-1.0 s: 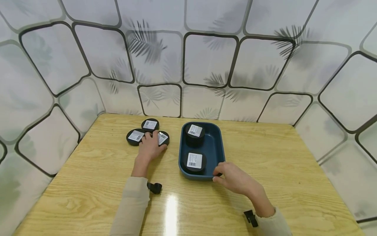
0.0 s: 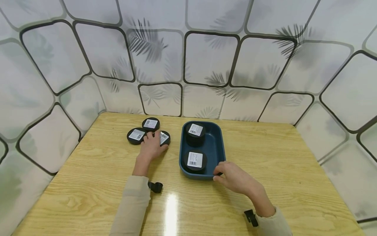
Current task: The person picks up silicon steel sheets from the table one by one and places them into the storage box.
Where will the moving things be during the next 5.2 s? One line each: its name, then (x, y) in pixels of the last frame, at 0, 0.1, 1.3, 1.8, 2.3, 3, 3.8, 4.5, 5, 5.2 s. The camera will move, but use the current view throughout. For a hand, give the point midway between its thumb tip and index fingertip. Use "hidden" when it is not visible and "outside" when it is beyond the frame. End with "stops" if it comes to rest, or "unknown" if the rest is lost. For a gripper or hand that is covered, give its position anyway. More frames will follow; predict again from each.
black round disc with white label: (163, 138) (163, 138) (165, 137) (164, 132) (162, 128) (163, 125) (164, 124) (170, 123) stops
left hand: (163, 137) (163, 137) (165, 135) (164, 131) (162, 127) (164, 124) (165, 124) (171, 124) stops

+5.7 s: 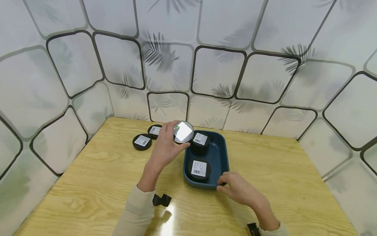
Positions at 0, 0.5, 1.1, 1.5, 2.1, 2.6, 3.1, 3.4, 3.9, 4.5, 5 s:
black round disc with white label: (183, 132) (188, 134) (193, 137) (198, 139) (204, 144) (208, 147) (211, 151) (213, 153) (216, 155) stops
left hand: (184, 133) (189, 135) (194, 138) (198, 140) (205, 144) (209, 148) (212, 151) (214, 153) (218, 156) stops

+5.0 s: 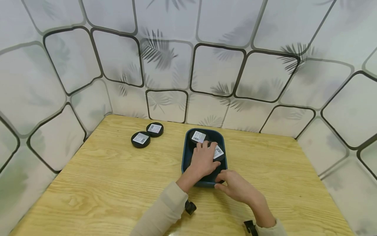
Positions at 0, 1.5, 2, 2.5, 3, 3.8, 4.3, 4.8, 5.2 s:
black round disc with white label: (217, 153) (213, 160) stops
left hand: (218, 152) (215, 158) (214, 160) (216, 159) (215, 158) (216, 157) (217, 156) (216, 156) (209, 148)

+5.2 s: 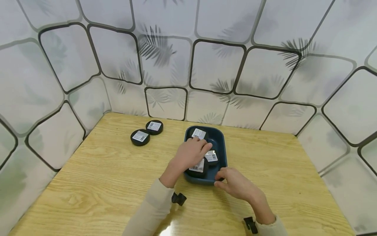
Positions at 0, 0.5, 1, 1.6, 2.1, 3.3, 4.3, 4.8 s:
left hand: (209, 146) (189, 138) (175, 134) (165, 132) (163, 133) (150, 133) (147, 132) (144, 132)

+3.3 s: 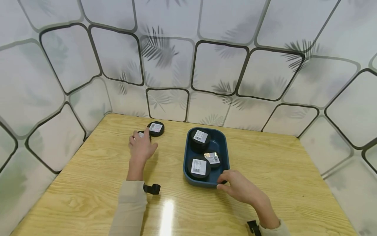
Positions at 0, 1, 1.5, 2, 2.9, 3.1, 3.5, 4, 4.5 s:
black round disc with white label: (141, 137) (143, 138) (143, 137) (143, 137) (143, 138) (144, 137) (145, 135) (146, 132) (149, 129)
left hand: (151, 135) (148, 134) (145, 133) (144, 134) (144, 135) (145, 134) (145, 132) (146, 129) (149, 126)

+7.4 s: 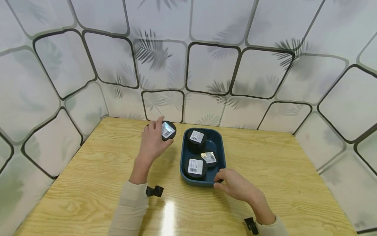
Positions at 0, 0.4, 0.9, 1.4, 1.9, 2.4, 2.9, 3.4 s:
black round disc with white label: (167, 130) (173, 133) (183, 137) (188, 138) (193, 142) (197, 143) (199, 144) (202, 145)
left hand: (168, 128) (174, 130) (184, 134) (189, 136) (195, 139) (198, 141) (201, 143) (203, 144)

